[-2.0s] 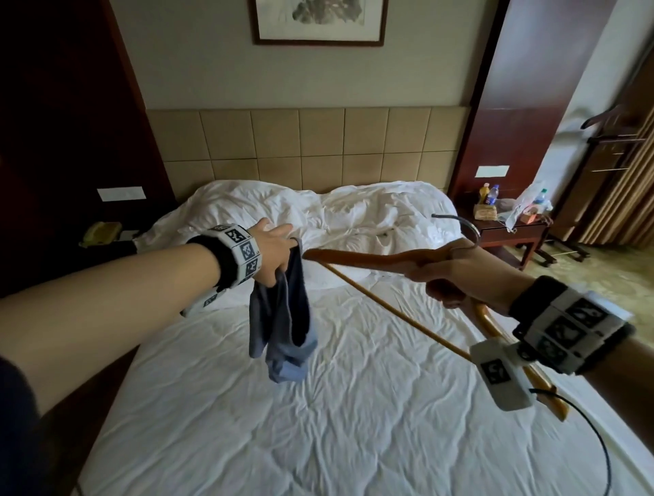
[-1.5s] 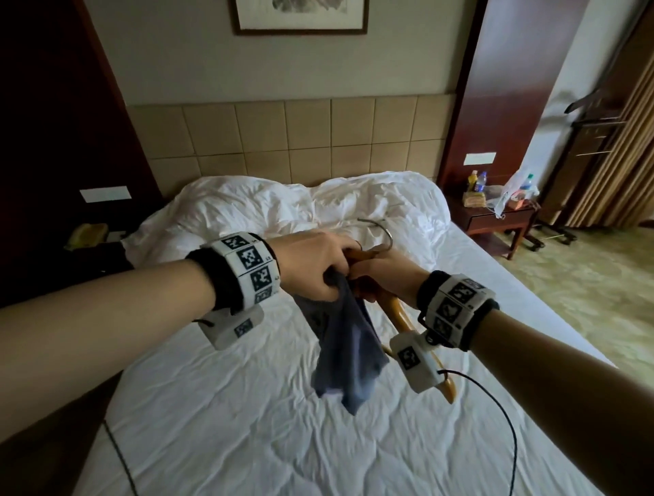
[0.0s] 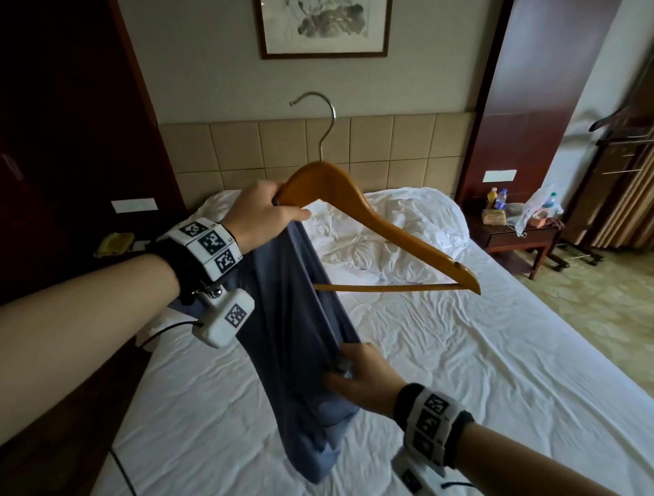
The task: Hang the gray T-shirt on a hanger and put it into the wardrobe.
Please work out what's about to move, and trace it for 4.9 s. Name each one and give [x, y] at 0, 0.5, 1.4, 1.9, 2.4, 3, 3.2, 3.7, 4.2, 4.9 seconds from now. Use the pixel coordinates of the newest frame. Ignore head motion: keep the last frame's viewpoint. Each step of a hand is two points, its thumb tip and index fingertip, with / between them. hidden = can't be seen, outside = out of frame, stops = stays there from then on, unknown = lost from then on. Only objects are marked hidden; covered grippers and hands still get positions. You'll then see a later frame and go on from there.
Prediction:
gray-blue T-shirt: [296, 348] [311, 363] [343, 366] [363, 345] [365, 336] [341, 349] [329, 344] [308, 316] [314, 335] [347, 350]
wooden hanger: [322, 186] [292, 250] [366, 247] [396, 224] [409, 213] [346, 217] [324, 210] [272, 184] [300, 204] [348, 207]
left hand: [315, 213]/[291, 217] [276, 262]/[262, 262] [305, 288]/[287, 287] [225, 303]/[219, 303] [210, 313]/[210, 302] [326, 231]/[326, 232] [309, 230]/[303, 231] [270, 209]/[255, 207] [294, 224]/[284, 217] [303, 240]/[301, 226]
right hand: [323, 370]/[340, 371] [434, 340]/[439, 342] [342, 226]/[356, 264] [376, 200]/[381, 235] [393, 189]/[391, 225] [344, 211]/[354, 233] [382, 285]/[395, 278] [414, 310]/[445, 319] [373, 272]/[379, 258] [343, 227]/[346, 223]

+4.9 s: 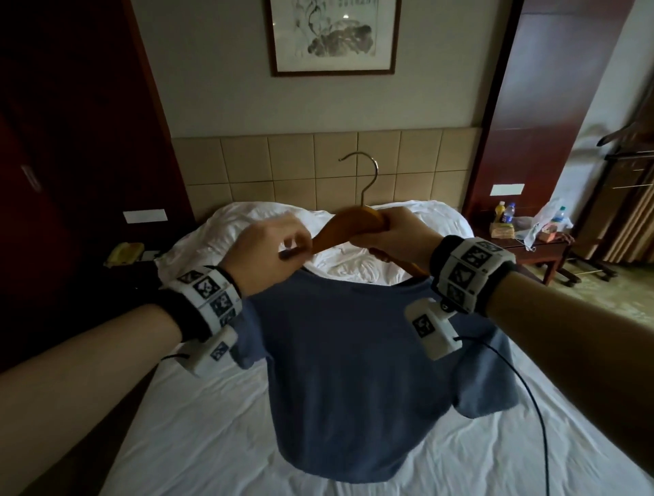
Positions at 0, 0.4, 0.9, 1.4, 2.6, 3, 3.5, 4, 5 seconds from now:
gray-blue T-shirt: [358, 368] [356, 367] [345, 369] [337, 367] [261, 384] outside hidden hidden hidden
wooden hanger: [360, 223] [347, 237] [351, 243] [333, 233] [153, 247] outside hidden hidden hidden
left hand: [314, 255]/[313, 242] [303, 304]/[303, 295] [312, 286]/[308, 256] [317, 259]/[309, 254] [154, 272]/[145, 237] unknown
right hand: [354, 243]/[357, 239] [342, 254]/[350, 251] [348, 259]/[354, 260] [402, 299]/[415, 293] [238, 316]/[256, 320] outside unknown

